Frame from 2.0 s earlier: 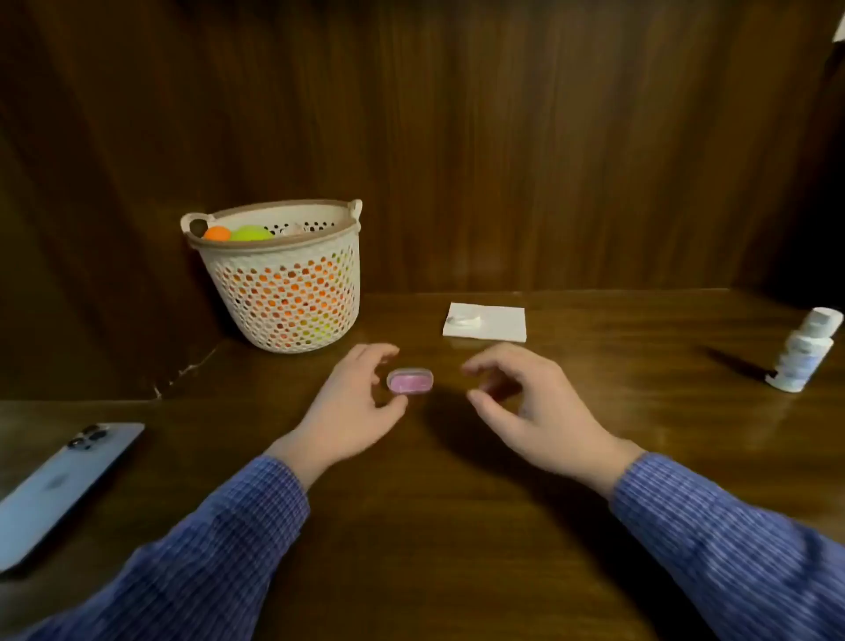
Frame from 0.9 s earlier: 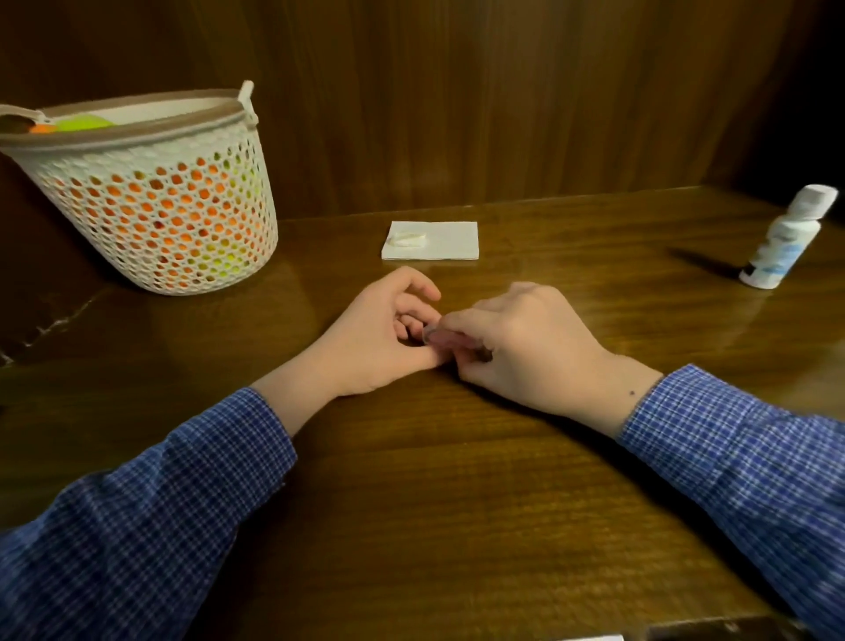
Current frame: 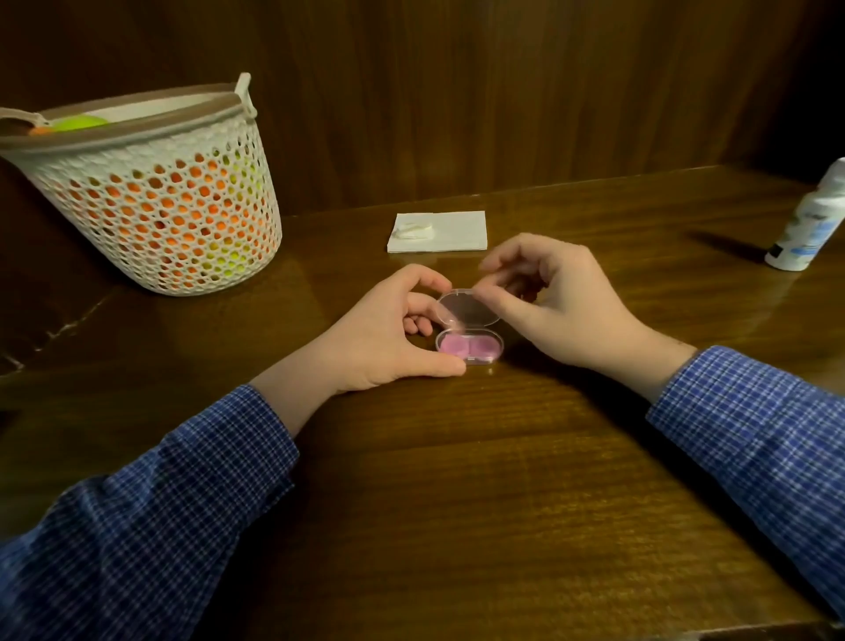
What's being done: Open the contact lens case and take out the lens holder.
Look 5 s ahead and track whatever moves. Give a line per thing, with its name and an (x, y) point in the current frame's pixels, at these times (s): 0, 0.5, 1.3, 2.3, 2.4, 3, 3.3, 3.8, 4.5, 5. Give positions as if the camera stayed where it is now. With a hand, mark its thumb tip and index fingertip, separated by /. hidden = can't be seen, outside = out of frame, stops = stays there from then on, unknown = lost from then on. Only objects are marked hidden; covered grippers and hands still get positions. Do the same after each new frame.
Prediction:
clear oval contact lens case: (469, 336) (467, 333) (462, 326) (457, 322) (451, 322) (429, 311) stops
translucent two-well lens holder: (470, 349) (469, 344) (467, 341) (492, 332) (491, 334) (489, 337) (486, 339) (473, 353) stops
round pink cap: (485, 348) (484, 343) (479, 338) (506, 331) (507, 332) (503, 334) (500, 336) (487, 348) (480, 353) (481, 352)
round pink cap: (456, 346) (453, 342) (451, 338) (476, 331) (475, 333) (473, 336) (469, 339) (458, 351) (464, 354) (465, 355)
left hand: (464, 365)/(454, 288) (466, 363)/(452, 282) (468, 358)/(452, 295) (454, 341)/(451, 317) (451, 337)/(451, 317) (426, 305)/(430, 306) (422, 294)/(424, 288) (471, 361)/(473, 354) stops
right hand: (478, 288)/(477, 267) (483, 314)/(479, 315) (470, 337)/(476, 334) (500, 329)/(492, 317) (499, 330)/(491, 314) (497, 331)/(490, 315) (493, 332)/(488, 320) (480, 345)/(480, 339) (472, 365)/(482, 357) (478, 368)/(482, 357)

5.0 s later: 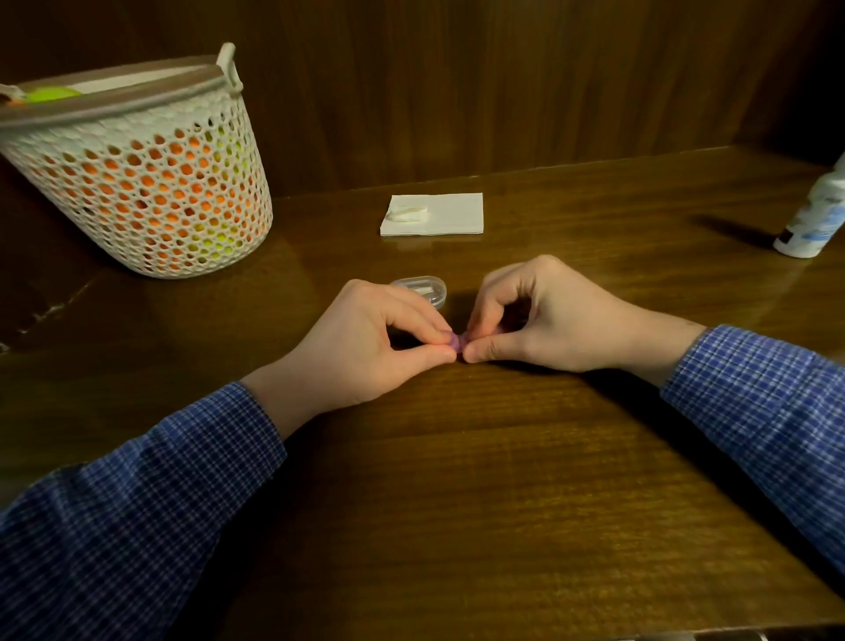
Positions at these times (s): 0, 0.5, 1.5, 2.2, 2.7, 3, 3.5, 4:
translucent two-well lens holder: (459, 344) (458, 342) (458, 339) (461, 353) (462, 350) (461, 334) (459, 324) (472, 343)
round pink cap: (469, 340) (470, 337) (474, 333) (478, 347) (479, 344) (476, 330) (476, 317) (491, 342)
round pink cap: (453, 342) (451, 341) (451, 338) (453, 352) (454, 351) (445, 332) (442, 326) hidden
left hand: (453, 349)/(459, 335) (454, 350)/(460, 335) (457, 350)/(463, 336) (458, 359)/(466, 344) (459, 360)/(465, 348) (452, 344)/(456, 304) (455, 305)/(449, 358) (467, 329)/(442, 362)
right hand: (465, 356)/(470, 345) (454, 355)/(462, 342) (451, 349)/(458, 336) (455, 362)/(470, 352) (461, 357)/(471, 350) (457, 341)/(459, 333) (448, 324)/(477, 321) (442, 349)/(525, 366)

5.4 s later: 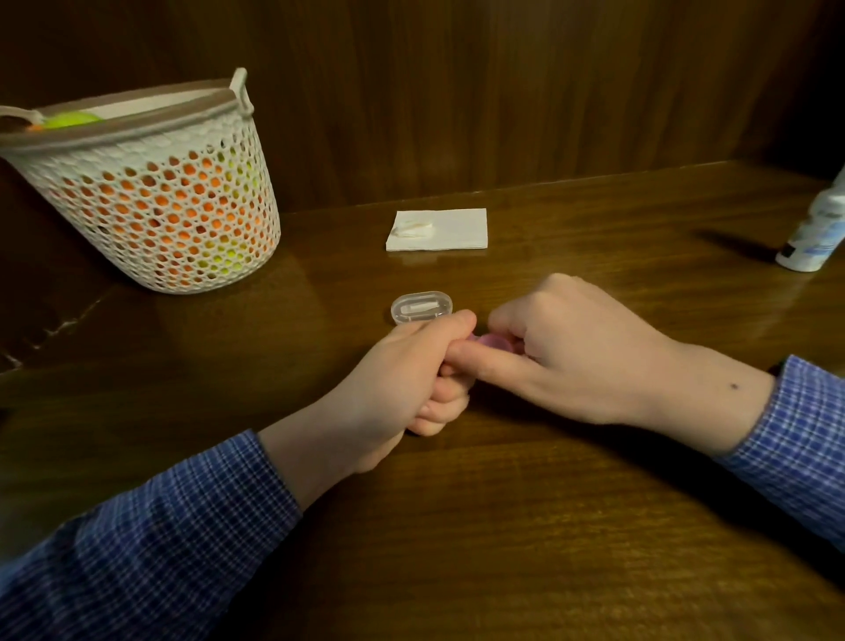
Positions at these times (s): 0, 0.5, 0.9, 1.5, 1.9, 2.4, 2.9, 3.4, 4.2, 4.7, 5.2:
translucent two-well lens holder: (478, 344) (468, 341) (474, 338) (472, 361) (475, 363) stops
round pink cap: (495, 344) (486, 341) (492, 336) (489, 355) (492, 357) (491, 358) (491, 359) (491, 358) (511, 319) (514, 329) (514, 330)
left hand: (473, 305)/(455, 375) (464, 315)/(440, 356) (460, 325)/(458, 348) (467, 375)/(472, 367) (465, 374)/(471, 371) (463, 374)/(469, 369) (466, 376)/(471, 372) (465, 374)/(470, 370) (467, 374)/(472, 369) (471, 375)/(471, 338) (452, 380)/(471, 318)
right hand: (444, 347)/(525, 375) (438, 339)/(507, 363) (459, 340)/(477, 352) (470, 371)/(470, 354) (480, 373)/(464, 330) (483, 371)/(469, 321) (489, 371)/(466, 322) (494, 371)/(469, 328) (517, 331)/(490, 308) (508, 336)/(499, 291) (495, 375)/(484, 317)

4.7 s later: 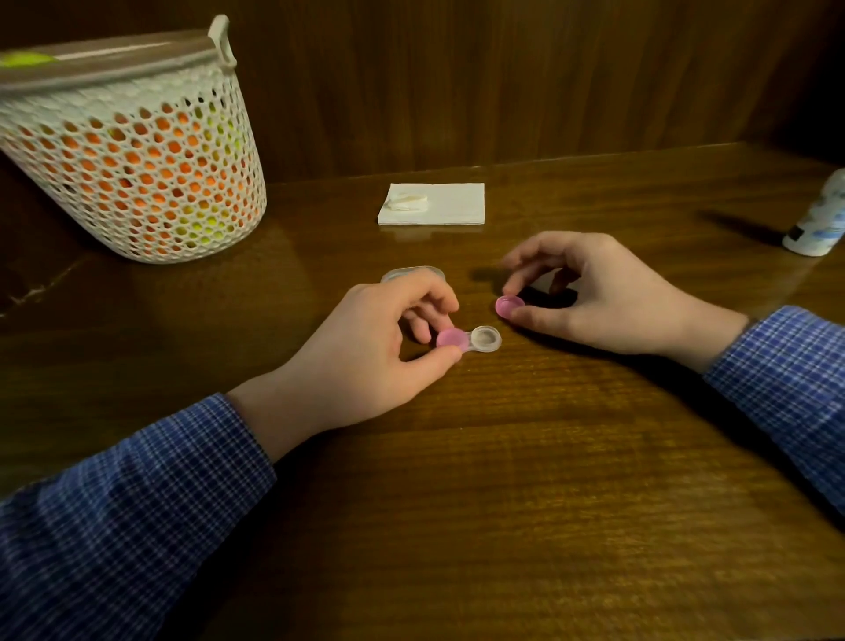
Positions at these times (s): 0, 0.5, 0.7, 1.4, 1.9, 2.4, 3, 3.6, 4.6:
round pink cap: (453, 340) (454, 348) (459, 351) (485, 351) (484, 342) stops
left hand: (463, 352)/(464, 314) (443, 358)/(464, 293) (432, 354)/(461, 300) (465, 356)/(459, 291) (461, 358)/(458, 295) (463, 360)/(460, 315) stops
right hand: (502, 313)/(494, 266) (488, 353)/(479, 292) (490, 342)/(480, 287) (464, 375)/(448, 296) (467, 353)/(462, 308) (465, 356)/(468, 345) (468, 360)/(465, 334) (476, 348)/(460, 301) (468, 356)/(459, 296)

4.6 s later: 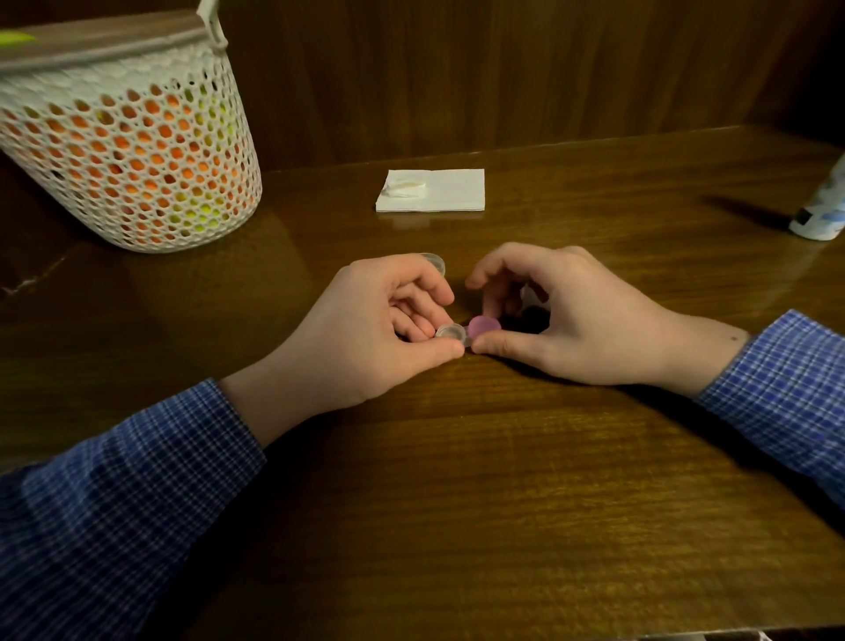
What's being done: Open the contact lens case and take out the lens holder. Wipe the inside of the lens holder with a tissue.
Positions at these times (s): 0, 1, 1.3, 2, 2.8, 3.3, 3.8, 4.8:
round pink cap: (483, 328) (484, 329) (485, 327) (512, 276) (548, 293) (538, 296) stops
left hand: (461, 348)/(456, 304) (460, 350)/(456, 303) (460, 348)/(456, 304) (458, 349)/(455, 301) (460, 350)/(458, 302) (459, 350)/(457, 300) (447, 347)/(441, 291) unknown
right hand: (468, 343)/(459, 282) (467, 339)/(459, 279) (475, 341)/(457, 283) (511, 285)/(490, 264) (542, 300)/(543, 272) (494, 346)/(480, 278) (468, 347)/(452, 266) unknown

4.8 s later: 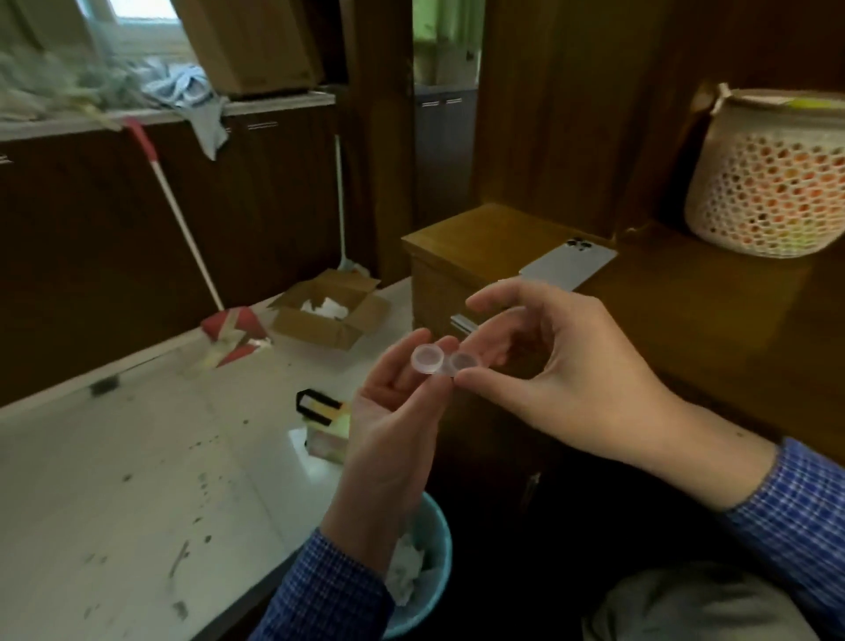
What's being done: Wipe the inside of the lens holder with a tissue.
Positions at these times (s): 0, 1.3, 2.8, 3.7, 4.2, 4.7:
translucent two-well lens holder: (445, 361) hidden outside outside stops
left hand: (446, 369)/(433, 332) (364, 479)/(365, 457) outside outside outside outside
right hand: (451, 377)/(457, 299) (425, 397)/(418, 369) outside outside outside outside

